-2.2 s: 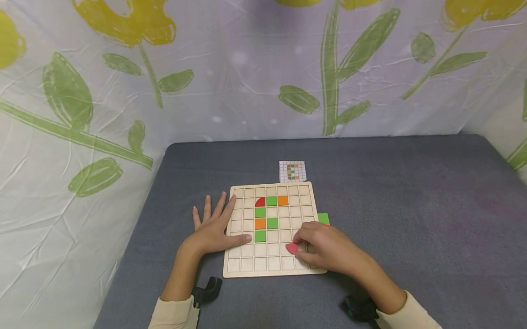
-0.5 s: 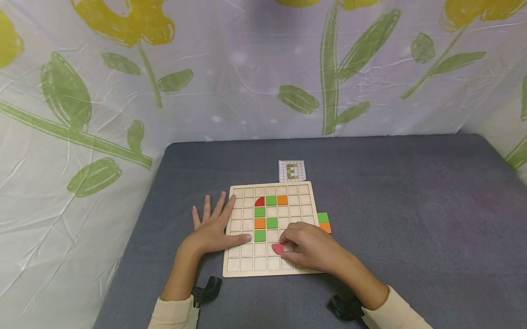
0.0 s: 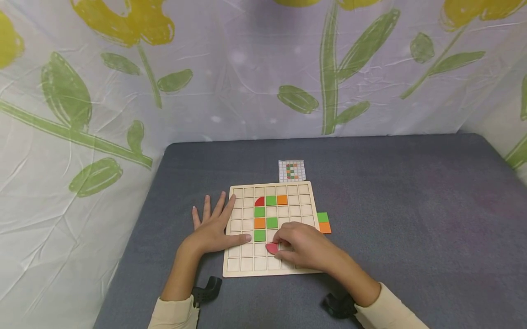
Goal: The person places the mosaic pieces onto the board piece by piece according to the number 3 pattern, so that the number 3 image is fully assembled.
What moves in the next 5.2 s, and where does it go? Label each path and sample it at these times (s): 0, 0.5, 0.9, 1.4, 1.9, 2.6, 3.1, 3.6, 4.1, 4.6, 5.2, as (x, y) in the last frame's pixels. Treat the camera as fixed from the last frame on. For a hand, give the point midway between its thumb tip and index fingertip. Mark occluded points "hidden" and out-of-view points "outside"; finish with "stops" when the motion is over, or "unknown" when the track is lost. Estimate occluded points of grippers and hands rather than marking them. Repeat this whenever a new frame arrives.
red quarter-circle tile: (273, 248) (267, 249) (263, 249) stops
right hand: (271, 251) (266, 251) (262, 251) (259, 250) (259, 251) (264, 249) (304, 217) (318, 214) (318, 215) (323, 215) (325, 215)

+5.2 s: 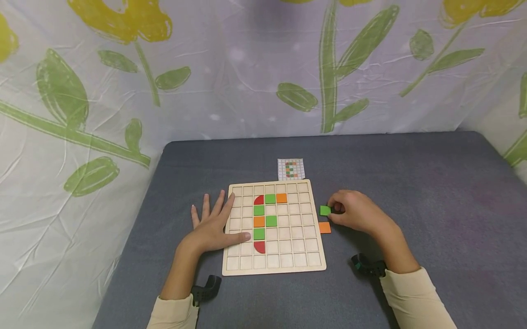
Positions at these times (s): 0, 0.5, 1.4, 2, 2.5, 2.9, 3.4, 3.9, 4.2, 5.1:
green square tile: (325, 210) (321, 214) (307, 229) (302, 236) (297, 240) (292, 244) (286, 246) (283, 245) (281, 245) (272, 246)
right hand: (325, 213) (321, 217) (308, 231) (304, 236) (299, 242) (296, 244) (291, 245) (288, 245) (285, 245) (275, 247)

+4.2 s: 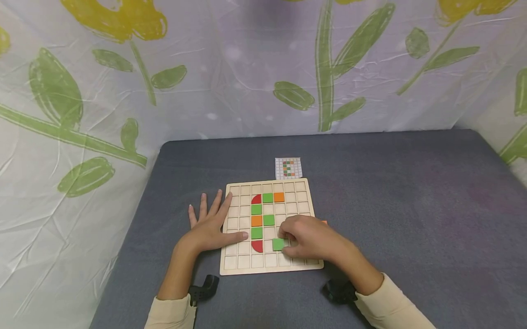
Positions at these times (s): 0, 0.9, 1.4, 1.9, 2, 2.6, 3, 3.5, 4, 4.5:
orange square tile: (322, 225) (322, 225) (322, 225) (322, 225) (322, 225) (322, 225) (323, 226) (324, 226) (317, 230) (311, 239)
right hand: (283, 244) (273, 247) (273, 247) (277, 242) (282, 240) (320, 229) (322, 228) (324, 227) (318, 233) (311, 241)

